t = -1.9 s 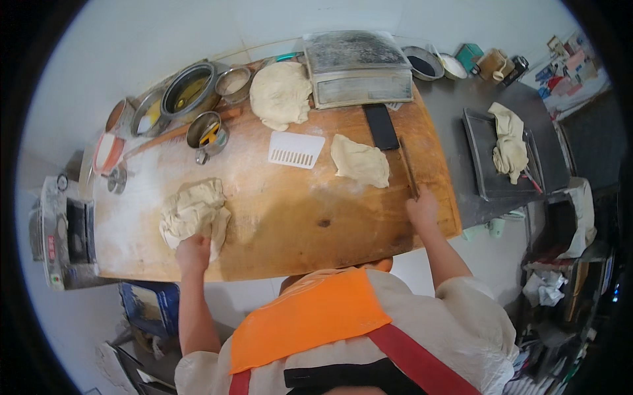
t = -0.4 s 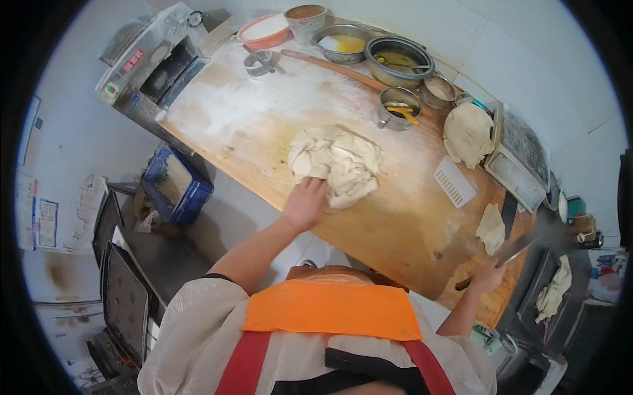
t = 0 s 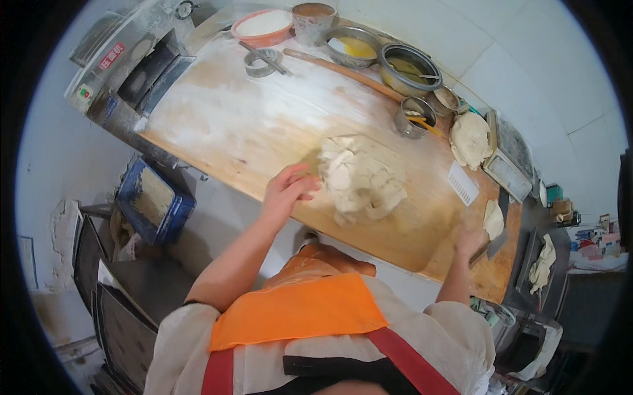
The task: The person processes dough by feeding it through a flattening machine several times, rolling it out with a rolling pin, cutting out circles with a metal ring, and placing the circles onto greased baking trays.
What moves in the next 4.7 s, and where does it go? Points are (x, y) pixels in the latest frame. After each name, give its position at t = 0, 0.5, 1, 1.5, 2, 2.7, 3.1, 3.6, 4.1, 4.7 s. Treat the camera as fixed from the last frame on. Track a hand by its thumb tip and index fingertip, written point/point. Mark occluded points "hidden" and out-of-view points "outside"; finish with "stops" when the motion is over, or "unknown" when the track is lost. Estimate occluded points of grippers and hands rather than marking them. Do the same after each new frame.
large piece of dough: (360, 178) (289, 137) (223, 105) (223, 100) (217, 97) (166, 67) (97, 12) (121, 34) (121, 27) (160, 72)
left hand: (309, 180)/(309, 168) (211, 156)/(207, 147) (218, 105)/(214, 81) (239, 114)/(250, 85) (222, 88)/(232, 75) (158, 59)/(160, 42) unknown
right hand: (462, 219)/(477, 219) (307, 143)/(323, 139) (247, 107)/(247, 84) (255, 105)/(258, 104) (383, 190)/(401, 177) (177, 92)/(196, 65) (96, 71)/(96, 58) (94, 101)/(90, 93) (165, 75)/(168, 67) (190, 71)/(194, 70)

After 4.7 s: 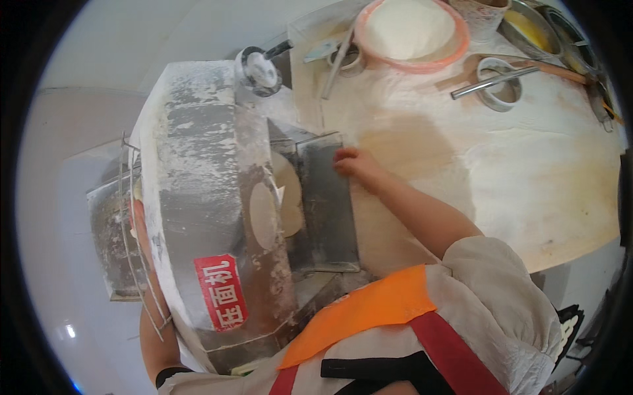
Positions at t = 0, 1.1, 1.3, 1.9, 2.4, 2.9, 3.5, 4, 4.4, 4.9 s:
large piece of dough: (285, 196) (323, 183) (330, 198) (397, 199) (348, 187) (392, 196) (340, 193) (420, 199) (387, 190) (465, 186)
left hand: (153, 220)/(139, 202) (156, 320)/(123, 304) (381, 265)/(353, 235) (506, 245)/(498, 241) (403, 237)/(367, 229) (482, 257)/(477, 248) (400, 248)/(373, 236) (471, 277)/(467, 265) (347, 229)/(320, 230) (452, 201)/(434, 171)
right hand: (340, 161)/(337, 154) (372, 178)/(369, 168) (400, 194)/(394, 185) (531, 201)/(526, 187) (398, 164)/(400, 137) (524, 167)/(523, 143) (389, 171)/(391, 146) (521, 152)/(523, 114) (407, 148)/(412, 126) (507, 209)/(515, 202)

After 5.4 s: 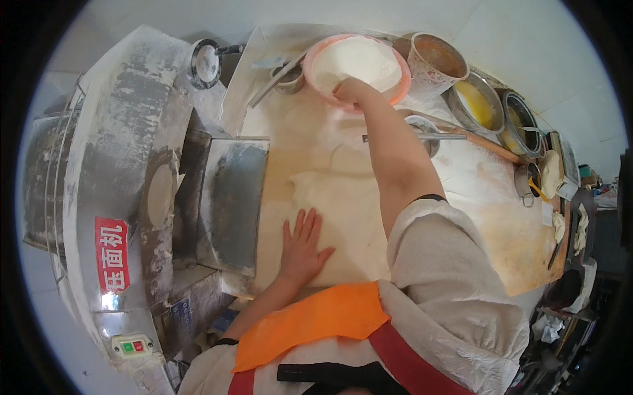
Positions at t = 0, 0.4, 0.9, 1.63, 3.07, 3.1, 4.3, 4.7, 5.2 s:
large piece of dough: (341, 222) (341, 222) (340, 214) hidden (180, 210) (181, 212) (222, 204) (274, 224) (258, 215)
left hand: (330, 249)/(316, 218) (326, 239)/(314, 210) (305, 232)/(293, 225) unknown
right hand: (332, 96)/(333, 90) (384, 169)/(381, 161) (384, 248)/(393, 240) unknown

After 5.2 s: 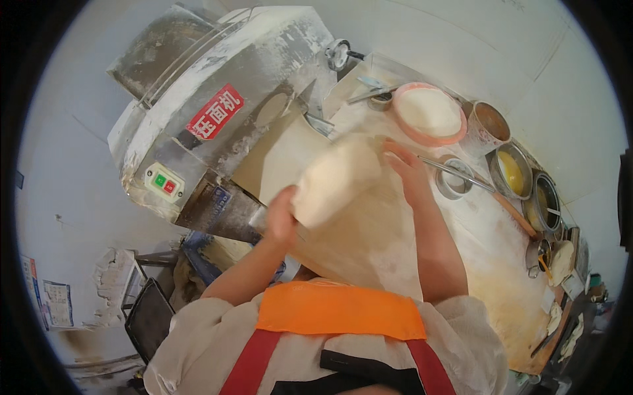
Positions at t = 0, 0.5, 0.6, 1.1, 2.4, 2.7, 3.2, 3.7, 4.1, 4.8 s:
large piece of dough: (321, 173) (315, 183) (326, 191) (318, 185) (370, 221) (386, 223) (380, 221) (380, 221) (381, 219) (158, 5)
left hand: (298, 194)/(305, 193) (330, 242)/(324, 235) (354, 258)/(348, 253) (281, 209)/(268, 199) (347, 192)/(334, 174) (362, 224)/(364, 198) (357, 235)/(357, 206) (329, 204)/(317, 191) (339, 219)/(327, 212) unknown
right hand: (391, 160)/(395, 150) (392, 202)/(398, 189) (422, 217)/(427, 204) (383, 169)/(396, 160) (410, 246)/(421, 247) (440, 205)/(445, 203) (413, 125)/(412, 119) (347, 222)/(348, 207) (417, 254)/(426, 253) outside

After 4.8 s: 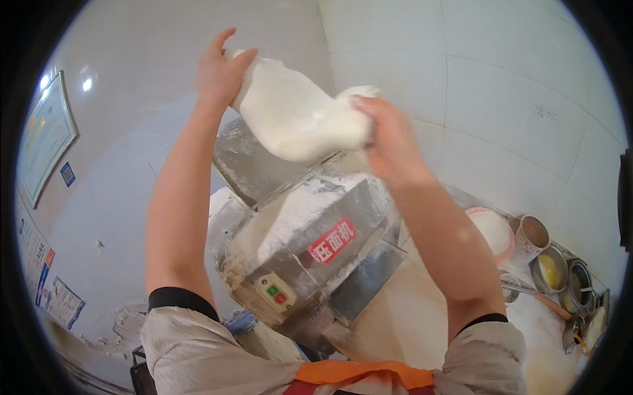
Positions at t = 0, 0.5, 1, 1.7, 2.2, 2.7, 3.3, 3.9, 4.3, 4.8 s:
large piece of dough: (297, 114) (273, 161) (270, 157) (335, 272) (336, 278) (343, 281) (379, 302) (405, 320) (402, 331) (402, 336)
left hand: (255, 57)/(236, 40) (270, 197)/(265, 158) (259, 188)/(269, 165) (280, 182)/(282, 173) (238, 156)/(233, 172) (387, 333)/(385, 311) (488, 350)/(487, 346) (342, 285)/(349, 282) (346, 300)/(353, 299) (380, 330)/(382, 327)
right hand: (363, 105)/(351, 103) (386, 229)/(383, 226) (375, 299)/(374, 297) (349, 267)/(346, 266) (367, 280)/(372, 279) (400, 311)/(403, 306) (450, 321)/(443, 313) (463, 338)/(469, 329) (476, 351)/(483, 341) (514, 371)/(522, 361)

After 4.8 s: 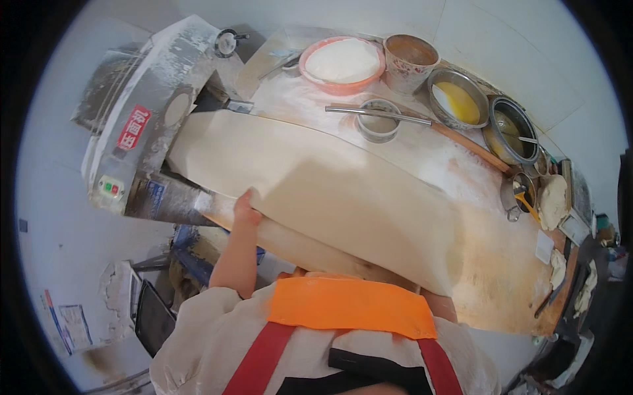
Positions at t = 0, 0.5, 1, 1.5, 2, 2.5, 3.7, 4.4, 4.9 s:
large piece of dough: (316, 193) (361, 221) stops
long wooden rolling pin: (450, 134) (450, 134) (450, 134) (450, 134) (459, 139) (368, 204) (421, 222) (445, 137) (445, 137)
metal ring cutter with bar handle: (379, 118) (379, 118) (379, 118) (379, 118) (379, 118) (379, 118) (390, 136) (466, 273) (502, 256)
left hand: (250, 190)/(255, 187) (315, 257)/(318, 258) (170, 204)/(168, 206) (108, 193)/(112, 202) (111, 194)/(113, 202) (268, 217)/(248, 191) (364, 153)/(363, 150) (447, 276)/(449, 264) (498, 246)/(495, 241)
right hand: (438, 230)/(447, 218) (518, 281)/(523, 277) (369, 241)/(368, 227) (501, 181)/(511, 181) (465, 151)/(470, 142) (373, 215)/(372, 197) (467, 210)/(482, 200) (501, 265)/(518, 243) (520, 258)/(524, 237)

